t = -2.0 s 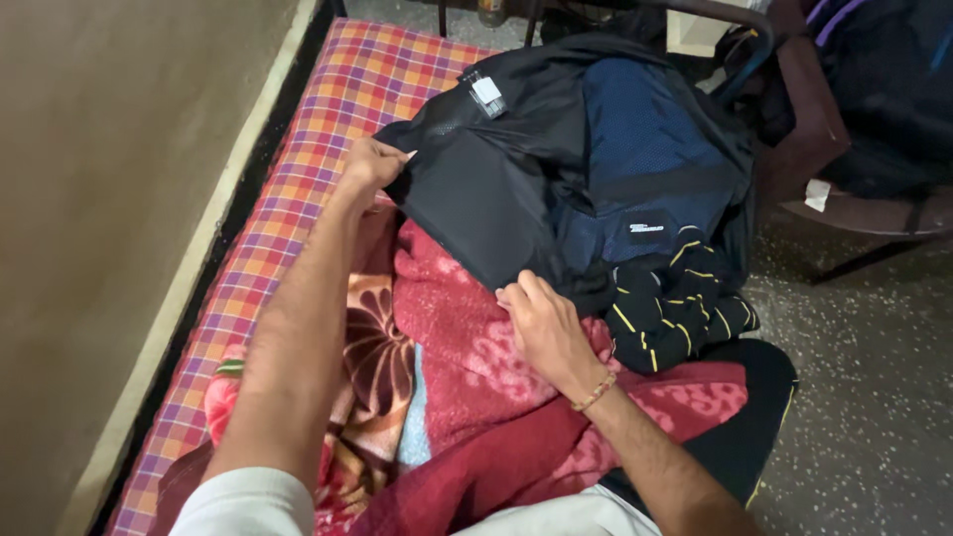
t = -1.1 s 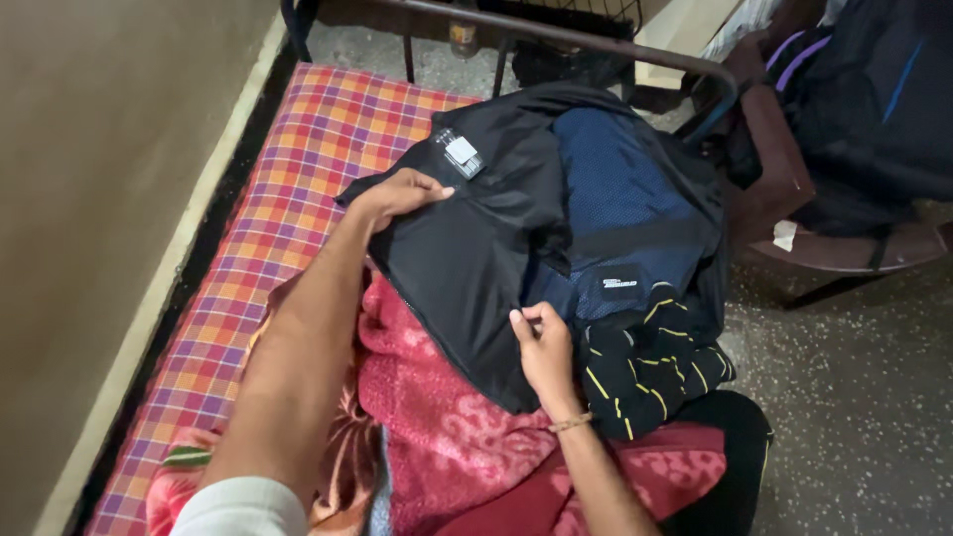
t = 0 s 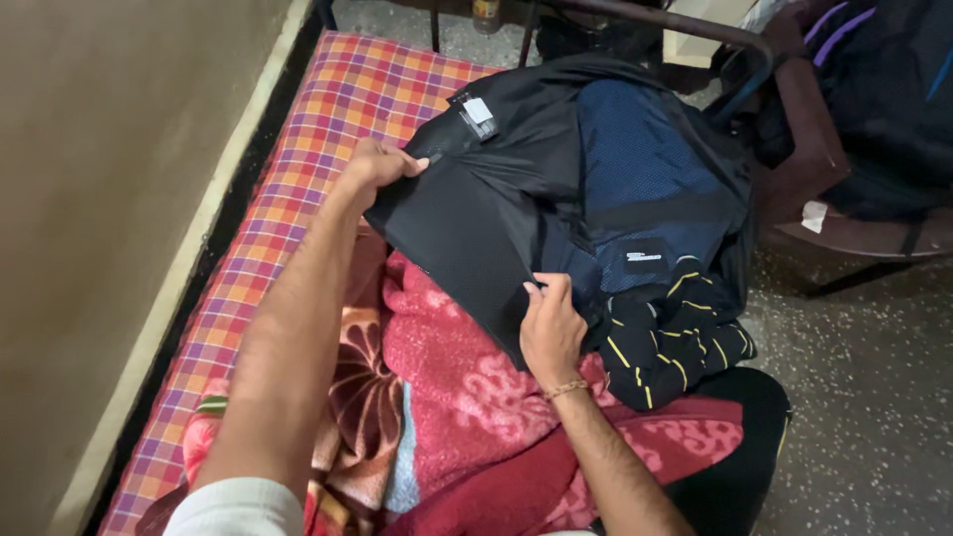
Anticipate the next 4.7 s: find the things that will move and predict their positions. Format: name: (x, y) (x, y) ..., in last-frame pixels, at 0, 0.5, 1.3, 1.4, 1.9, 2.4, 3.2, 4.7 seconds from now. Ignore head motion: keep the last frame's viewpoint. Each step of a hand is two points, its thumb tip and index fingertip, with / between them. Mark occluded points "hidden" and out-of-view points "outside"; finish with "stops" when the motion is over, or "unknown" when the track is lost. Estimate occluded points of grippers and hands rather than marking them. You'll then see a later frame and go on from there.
dark grey foam pad: hidden (276, 96) (563, 242) (577, 246) (550, 257) (504, 268) (547, 247) (540, 237)
black cloth with yellow stripes: (670, 339) (670, 339) (670, 339) (670, 339) (686, 377) (638, 324) (621, 323) (754, 295)
black and navy jacket: (573, 198) (571, 190) (593, 193) stops
left hand: (422, 165)/(411, 168) (380, 115)/(368, 116) (536, 205)/(537, 197) (543, 213)/(548, 203) (509, 225)/(516, 209) (497, 204)/(526, 194) (468, 194)/(520, 208) (481, 203)/(501, 203)
right hand: (528, 284)/(540, 277) (525, 281)/(541, 269) (660, 351)/(660, 353) (670, 308)/(663, 314) (640, 407)/(651, 392) (522, 242)/(540, 209) (499, 285)/(486, 240) (857, 240)/(853, 216)

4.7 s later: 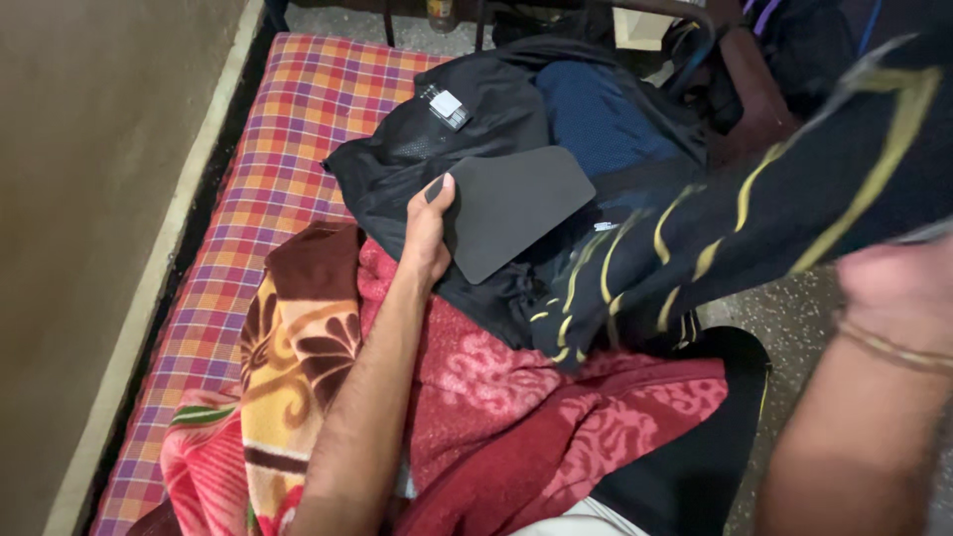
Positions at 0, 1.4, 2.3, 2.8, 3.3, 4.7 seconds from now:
dark grey foam pad: (511, 205) (504, 189) (487, 207) (497, 200) (505, 174) (451, 179)
black cloth with yellow stripes: (715, 231) (567, 284) (561, 300) (572, 299) (607, 307) (567, 307)
left hand: (449, 176)/(469, 176) (427, 166)/(467, 165) (441, 170)/(469, 167) (437, 169)/(465, 165) (415, 167)/(449, 160) (421, 170)/(462, 169)
right hand: (799, 158)/(793, 137) (458, 241)/(438, 199) (506, 179)/(517, 140) (521, 182)/(540, 153) (539, 257)/(590, 220) (447, 171)/(453, 108)

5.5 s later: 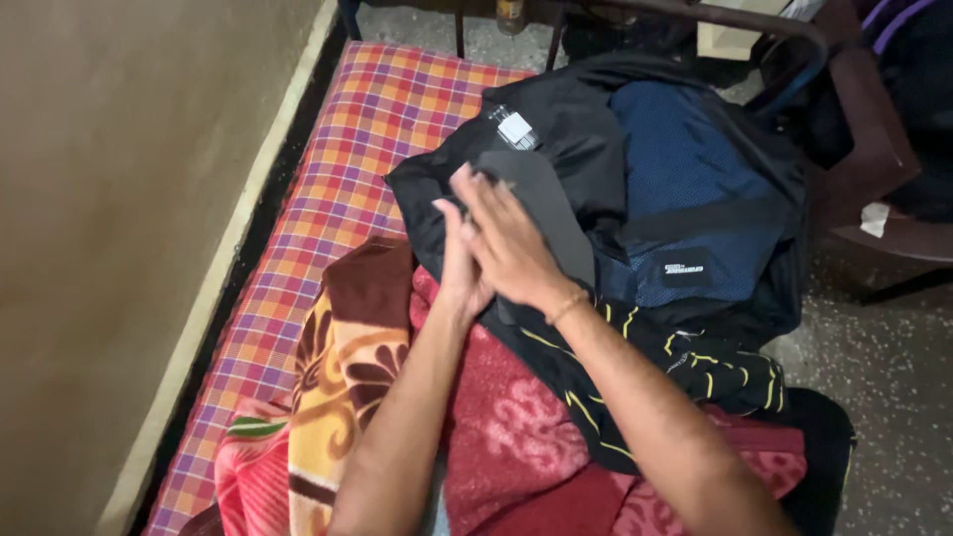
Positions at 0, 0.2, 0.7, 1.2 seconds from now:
dark grey foam pad: (539, 223) (514, 218) (509, 233) (508, 240)
black cloth with yellow stripes: (633, 372) (629, 360) (647, 379) (657, 372)
left hand: (442, 199)/(488, 176) (457, 194)/(496, 178) (483, 200)/(503, 198) (473, 209)/(489, 203)
right hand: (470, 222)/(468, 167) (522, 202)/(541, 154) (544, 256)/(567, 207) (513, 342)/(527, 277)

